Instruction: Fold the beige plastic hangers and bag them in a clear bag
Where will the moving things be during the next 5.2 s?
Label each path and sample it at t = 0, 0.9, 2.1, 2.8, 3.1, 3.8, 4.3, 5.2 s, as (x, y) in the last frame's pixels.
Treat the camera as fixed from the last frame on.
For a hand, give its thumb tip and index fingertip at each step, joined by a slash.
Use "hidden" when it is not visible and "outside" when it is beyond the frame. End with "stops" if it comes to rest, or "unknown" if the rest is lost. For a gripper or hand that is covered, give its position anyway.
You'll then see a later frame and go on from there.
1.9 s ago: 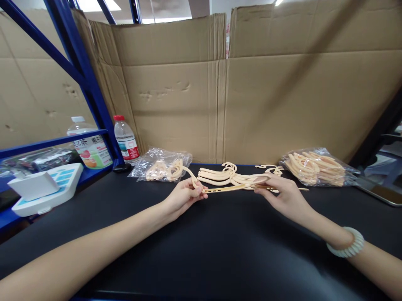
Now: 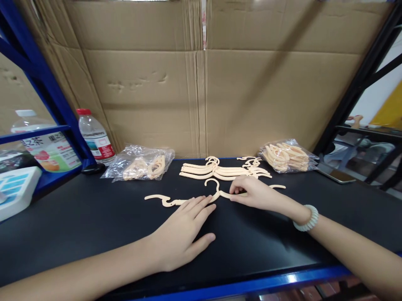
beige hanger end piece: hidden hidden hidden hidden hidden (253, 159) (246, 151) (187, 186)
left hand: (212, 236)/(219, 208) (213, 243)/(231, 221) (215, 251)/(234, 241) (214, 235)/(229, 235) (215, 229)/(227, 229) (214, 230)/(228, 226) (217, 224)/(226, 213) (201, 192)/(196, 192)
right hand: (232, 195)/(231, 195) (255, 189)/(249, 184) (275, 187)/(272, 186) (269, 157)/(266, 159) (265, 158)/(260, 159) (255, 159)/(250, 162) (251, 148)/(250, 146) (236, 178)/(234, 178)

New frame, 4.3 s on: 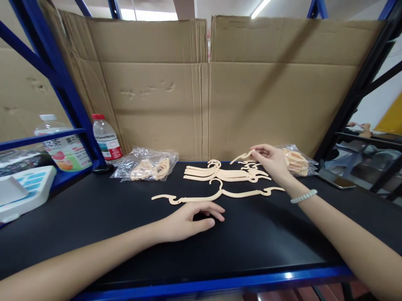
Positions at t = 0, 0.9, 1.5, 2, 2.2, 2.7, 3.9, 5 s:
beige plastic hanger: (215, 176) (215, 177) (223, 158) (230, 161) (233, 161) (231, 169) (225, 174) (232, 160)
beige hanger end piece: (246, 156) (190, 186) (174, 173) (168, 170) (169, 168) (174, 176) (171, 182) (174, 175)
left hand: (217, 222)/(226, 213) (203, 193)/(198, 192) (187, 180)/(180, 181) (180, 180)/(176, 179) (183, 177)/(179, 179) (187, 180)/(182, 183) (186, 190)/(179, 189) (195, 194)/(197, 199)
right hand: (251, 152)/(250, 151) (237, 181)/(235, 181) (244, 169)/(243, 166) (249, 174)/(247, 170) (249, 174)/(248, 171) (248, 176)/(247, 172) (246, 179)/(244, 176) (252, 182)/(243, 177)

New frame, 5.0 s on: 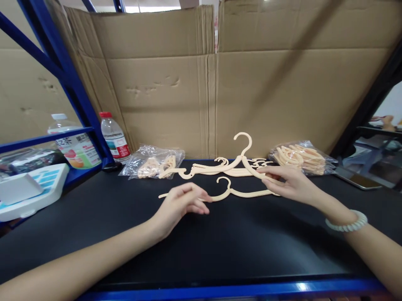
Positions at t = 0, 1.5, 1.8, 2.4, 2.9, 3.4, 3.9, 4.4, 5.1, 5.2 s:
beige plastic hanger: (242, 157) (233, 192) (234, 191) stops
beige hanger end piece: (182, 173) (178, 201) (179, 199) (182, 194) stops
left hand: (203, 193)/(206, 198) (218, 238)/(226, 211) (218, 236)/(219, 203) (217, 229)/(220, 199) unknown
right hand: (264, 180)/(254, 176) (261, 198)/(253, 192) (264, 198)/(258, 196) (264, 195)/(259, 194) (268, 194)/(259, 192) (282, 163)/(284, 170) (288, 161)/(291, 162) (288, 161)/(292, 165) (285, 164)/(288, 168) (286, 165)/(288, 169)

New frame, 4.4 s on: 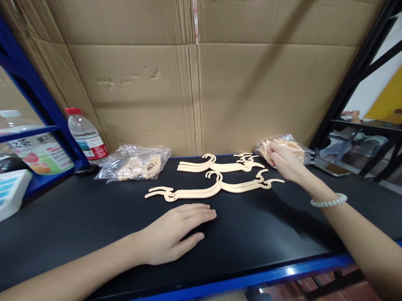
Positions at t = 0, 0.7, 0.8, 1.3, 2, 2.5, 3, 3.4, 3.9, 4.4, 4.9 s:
beige plastic hanger: (212, 166) (212, 166) (212, 166) (212, 166) (212, 166) (212, 166) (212, 166) (212, 166) (211, 166) (216, 154) (225, 159)
beige hanger end piece: hidden hidden hidden hidden hidden (238, 157) (221, 165) (186, 197) (173, 186) (151, 171) (159, 173)
left hand: (201, 236)/(218, 218) (201, 236)/(219, 218) (201, 236)/(219, 218) (201, 236)/(219, 224) (200, 238)/(219, 226) (200, 239)/(217, 226) (203, 222)/(214, 211) (200, 200)/(201, 207) (188, 188)/(185, 191) (168, 171)/(165, 173) (173, 181)/(169, 182)
right hand: (271, 155)/(274, 159) (268, 158)/(271, 162) (269, 159)/(271, 163) (268, 158)/(269, 162) (244, 157)/(239, 159) (238, 158)/(235, 161) (224, 162)/(221, 163) (200, 203)/(203, 202) (230, 170)/(229, 171) (235, 162)/(231, 160) (241, 168)/(238, 167)

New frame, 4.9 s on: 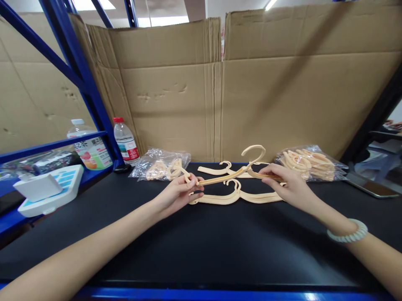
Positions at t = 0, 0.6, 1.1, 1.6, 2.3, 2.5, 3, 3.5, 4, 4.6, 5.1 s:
beige plastic hanger: (247, 167) (245, 175) (239, 174) (241, 165) (238, 175) (238, 191) (242, 196) (242, 197) (241, 195) stops
beige hanger end piece: (187, 176) (188, 178) (183, 178) (182, 178) (185, 206) (185, 205) (186, 205) (185, 206) (184, 201) (177, 201) (177, 198)
left hand: (199, 184)/(193, 184) (201, 184)/(196, 186) (196, 185)/(188, 183) (199, 182)/(192, 182) (223, 248)/(233, 257) (220, 241)/(230, 248) (220, 240)/(222, 244) (219, 233)/(221, 236) (215, 221)/(218, 222) (207, 204)/(214, 195) (206, 201)/(212, 196)
right hand: (263, 177)/(259, 176) (264, 178)/(260, 178) (262, 183)/(257, 182) (262, 181)/(258, 179) (262, 192)/(261, 194) (264, 203)/(262, 206) (271, 203)/(268, 207) (272, 203)/(268, 205) (270, 202)/(266, 202) (264, 199)/(257, 190) (262, 199)/(257, 193)

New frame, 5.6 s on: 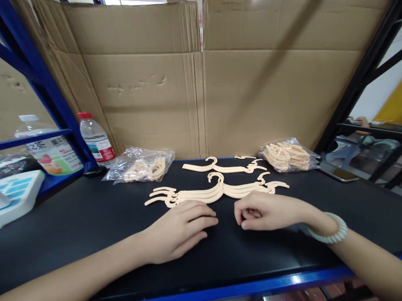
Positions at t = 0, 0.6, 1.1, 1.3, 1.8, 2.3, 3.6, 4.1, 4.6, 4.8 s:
beige plastic hanger: (214, 166) (214, 166) (214, 166) (214, 166) (214, 166) (214, 166) (214, 166) (213, 167) (216, 155) (227, 153)
beige hanger end piece: (254, 161) (254, 161) (254, 161) (254, 161) (254, 161) (254, 161) (188, 194) (174, 189) (161, 181) (160, 174)
right hand: (243, 224)/(242, 225) (239, 225)/(239, 227) (239, 225)/(239, 227) (239, 224)/(239, 226) (236, 193)/(239, 196) (259, 162)/(248, 162) (192, 203)/(201, 197) (228, 170)/(226, 171) (232, 165)/(232, 165) (240, 165)/(237, 163)

